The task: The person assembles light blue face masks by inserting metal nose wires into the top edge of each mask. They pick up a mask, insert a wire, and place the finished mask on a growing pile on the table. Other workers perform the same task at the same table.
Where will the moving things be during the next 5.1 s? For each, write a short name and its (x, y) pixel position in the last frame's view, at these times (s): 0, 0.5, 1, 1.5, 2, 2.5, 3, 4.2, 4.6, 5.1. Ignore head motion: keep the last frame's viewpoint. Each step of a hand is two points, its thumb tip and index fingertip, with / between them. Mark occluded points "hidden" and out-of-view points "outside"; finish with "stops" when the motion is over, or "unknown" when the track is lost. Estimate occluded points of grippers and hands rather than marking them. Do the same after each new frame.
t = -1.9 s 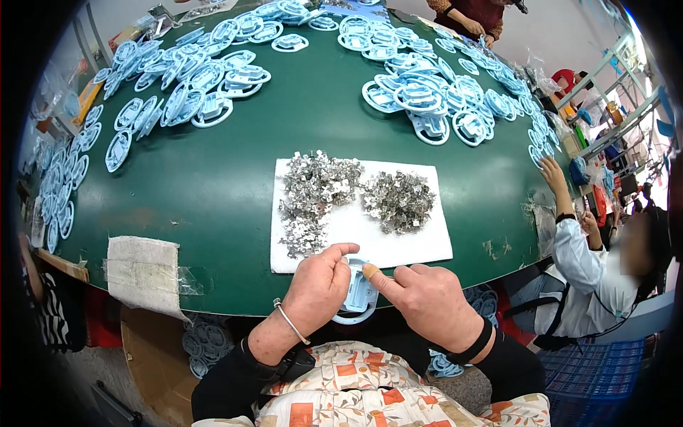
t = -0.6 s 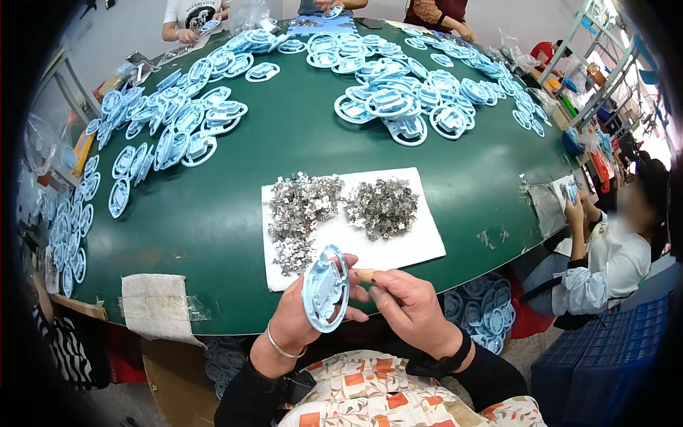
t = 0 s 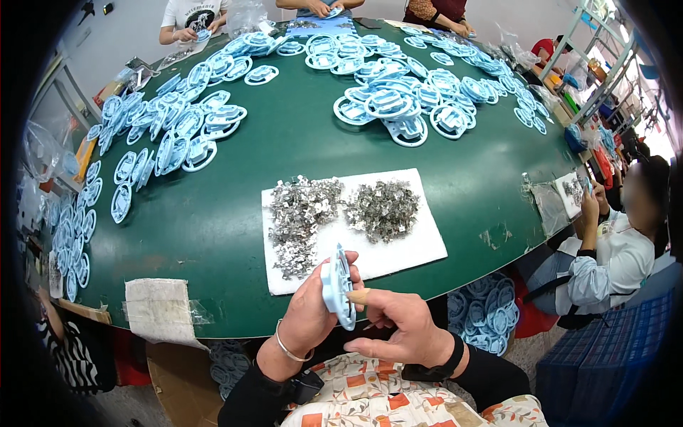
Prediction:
light blue plastic ring piece: (339, 287) (356, 297) (355, 296) (352, 309) (355, 292) (353, 290) (353, 290) (369, 309) (340, 299) (361, 329)
thin metal pick tool: hidden hidden (371, 215) (383, 237) (396, 261) (367, 273) (365, 273) (402, 270) (393, 274) (402, 265)
left hand: (330, 271)/(353, 258) (348, 279)/(350, 269) (346, 274)/(349, 265) (352, 275)/(350, 275) (348, 281)/(342, 264) (347, 277)/(340, 264) (348, 278)/(339, 261) (360, 299)/(366, 270) (331, 277)/(363, 273) (347, 307)/(362, 286)
right hand: (355, 331)/(350, 300) (388, 267)/(385, 258) (368, 229)/(372, 227) (360, 267)/(359, 268) (379, 281)/(379, 277) (375, 280)/(374, 273) (373, 281)/(374, 275) (384, 281)/(376, 283) (369, 289)/(369, 269) (378, 287)/(369, 267)

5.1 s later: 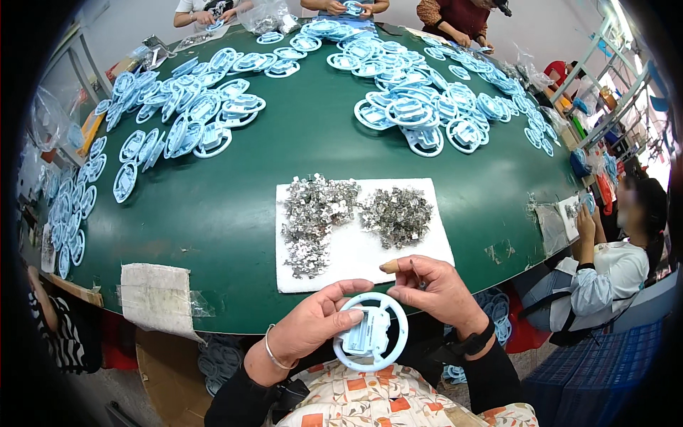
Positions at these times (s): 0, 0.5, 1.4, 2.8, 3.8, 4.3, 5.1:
light blue plastic ring piece: (369, 332) (353, 335) (353, 326) (346, 296) (352, 294) stops
thin metal pick tool: (414, 271) (332, 254) (336, 262) (375, 264) hidden hidden hidden
left hand: (359, 310)/(372, 289) (353, 326)/(358, 299) (351, 321)/(359, 302) (338, 279)/(348, 271) (339, 273)/(349, 266) (348, 280)/(351, 267) (348, 283)/(348, 265)
right hand: (388, 292)/(381, 270) (344, 258)/(341, 250) (356, 262)/(352, 256) (356, 278)/(359, 273) (383, 294)/(359, 272) (392, 292)/(369, 272) (385, 291)/(374, 276)

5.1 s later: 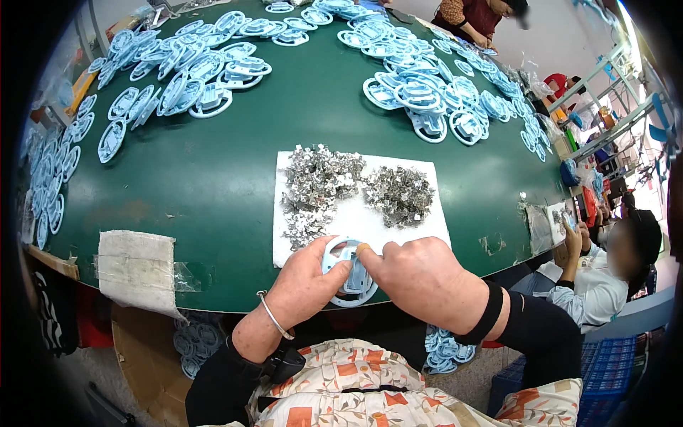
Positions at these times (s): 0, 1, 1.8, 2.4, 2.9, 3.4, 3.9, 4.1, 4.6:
light blue plastic ring piece: (351, 272) (370, 277) (362, 289) (188, 347) hidden hidden hidden hidden hidden
thin metal pick tool: hidden (397, 248) (412, 250) (430, 228) (423, 232) (414, 247) (416, 252) stops
bunch of light blue plastic rings: (415, 97) (415, 97) (415, 97) (415, 97) (415, 97) (415, 97) (394, 99) (347, 98) (309, 124)
left hand: (348, 262)/(346, 244) (358, 268)/(364, 241) (364, 277)/(396, 270) (187, 332)/(211, 321) (203, 277)/(208, 275) (447, 131)/(453, 95) (423, 116)/(420, 94) (384, 115)/(375, 91) (397, 75)/(390, 56)
right hand: (388, 273)/(378, 257) (401, 262)/(395, 271) (387, 278)/(390, 261) (428, 242)/(413, 247) (418, 245)/(408, 248) (410, 255)/(402, 249) (418, 258)/(409, 255) stops

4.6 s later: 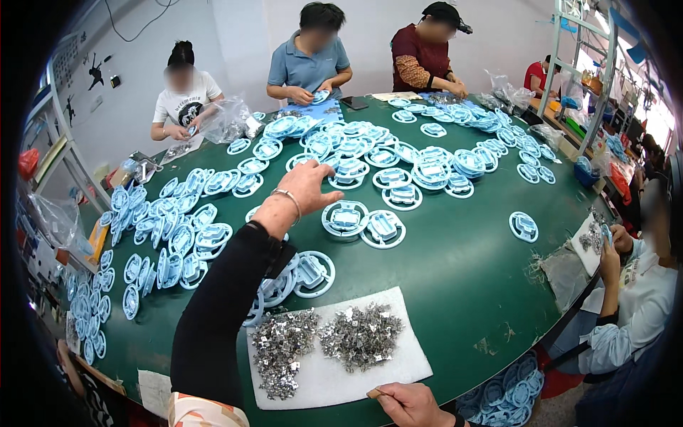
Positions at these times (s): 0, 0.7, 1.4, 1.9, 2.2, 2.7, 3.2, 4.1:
thin metal pick tool: (380, 392) (382, 390) (388, 377) (390, 372) (405, 364) (388, 395) (389, 393) (324, 354)
light blue plastic ring piece: hidden hidden (280, 265) (281, 239) (325, 347) (352, 422) (347, 414) outside
small cluster of light blue plastic rings: (329, 167) (308, 209) (292, 229) stops
left hand: (337, 199)/(326, 178) (324, 221)/(322, 209) (276, 284)/(291, 251) (263, 234)/(276, 220) (289, 342)/(310, 331) (299, 426)/(299, 401) (310, 414)/(320, 396) (329, 423)/(342, 416)
right hand: (378, 398)/(373, 394) (381, 395)/(375, 392) (386, 386)/(380, 383) (386, 382)/(378, 378) (390, 379)/(372, 385) (375, 408)/(368, 400) (379, 411)/(373, 406) (330, 362)/(329, 353)

